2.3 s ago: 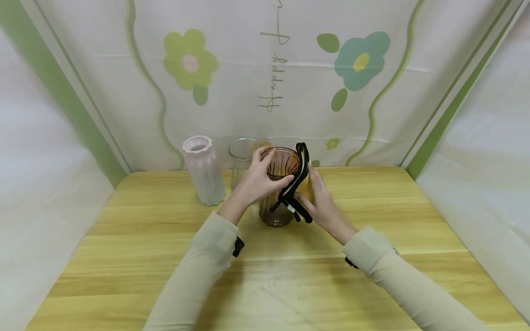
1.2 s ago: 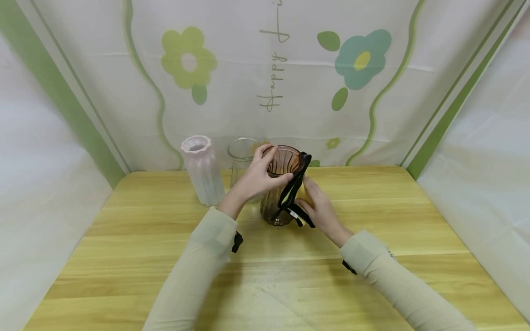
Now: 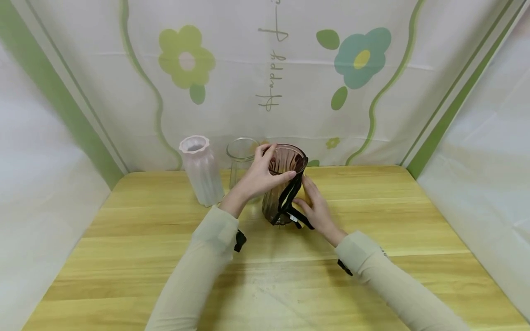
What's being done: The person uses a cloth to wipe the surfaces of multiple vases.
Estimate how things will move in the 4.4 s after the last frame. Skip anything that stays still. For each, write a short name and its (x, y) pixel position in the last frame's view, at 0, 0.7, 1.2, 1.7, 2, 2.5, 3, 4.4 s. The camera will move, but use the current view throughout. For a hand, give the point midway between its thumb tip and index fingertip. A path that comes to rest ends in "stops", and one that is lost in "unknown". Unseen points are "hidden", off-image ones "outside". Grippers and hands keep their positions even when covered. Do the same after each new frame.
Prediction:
yellow cloth with black trim: (295, 199) (302, 213) (300, 201) (301, 195) (303, 206) (305, 211) (303, 193) (302, 187)
right hand: (297, 186) (303, 202) (304, 185) (304, 186) (305, 195) (306, 201) (307, 185) (308, 179)

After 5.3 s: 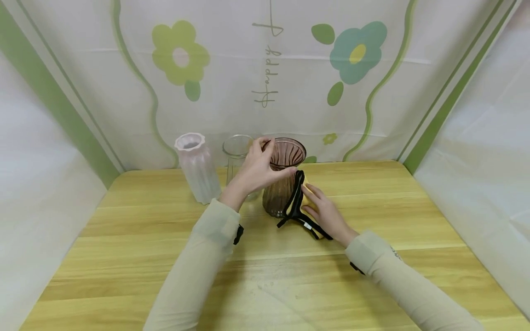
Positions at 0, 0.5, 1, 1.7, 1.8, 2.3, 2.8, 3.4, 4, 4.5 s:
yellow cloth with black trim: (301, 208) (299, 194) (300, 202) (300, 193) (300, 185) (299, 198) (301, 203) (298, 197) (298, 199) (295, 193)
right hand: (302, 197) (302, 181) (301, 191) (302, 181) (304, 177) (301, 187) (302, 191) (301, 185) (300, 186) (299, 179)

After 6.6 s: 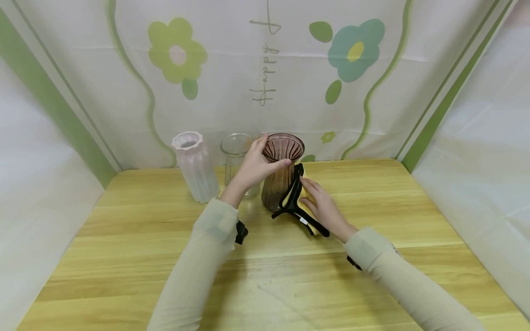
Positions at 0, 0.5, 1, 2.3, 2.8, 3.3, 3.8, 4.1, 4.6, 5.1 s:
yellow cloth with black trim: (299, 201) (295, 183) (300, 205) (299, 199) (298, 197) (297, 185) (302, 203) (302, 201) (297, 182) (302, 200)
right hand: (300, 189) (301, 171) (301, 191) (300, 186) (301, 183) (302, 172) (303, 190) (303, 188) (303, 169) (303, 187)

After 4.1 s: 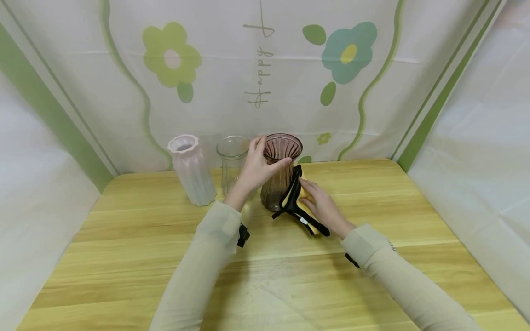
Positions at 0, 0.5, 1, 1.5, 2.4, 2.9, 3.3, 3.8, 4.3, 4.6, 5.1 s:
yellow cloth with black trim: (298, 202) (293, 183) (298, 202) (298, 197) (300, 201) (294, 190) (295, 194) (298, 201) (295, 188) (296, 195) (299, 199)
right hand: (299, 189) (298, 170) (299, 189) (299, 184) (299, 188) (298, 177) (296, 181) (299, 188) (298, 173) (298, 181) (300, 185)

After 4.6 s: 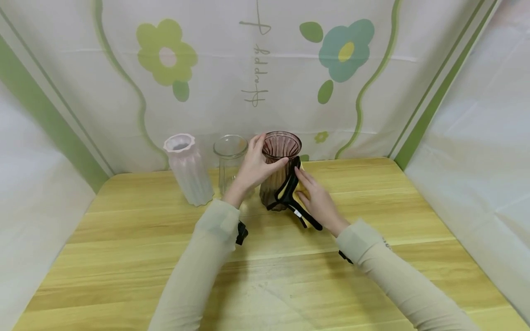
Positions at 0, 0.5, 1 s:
yellow cloth with black trim: (294, 194) (297, 198) (297, 179)
right hand: (295, 180) (298, 184) (302, 164)

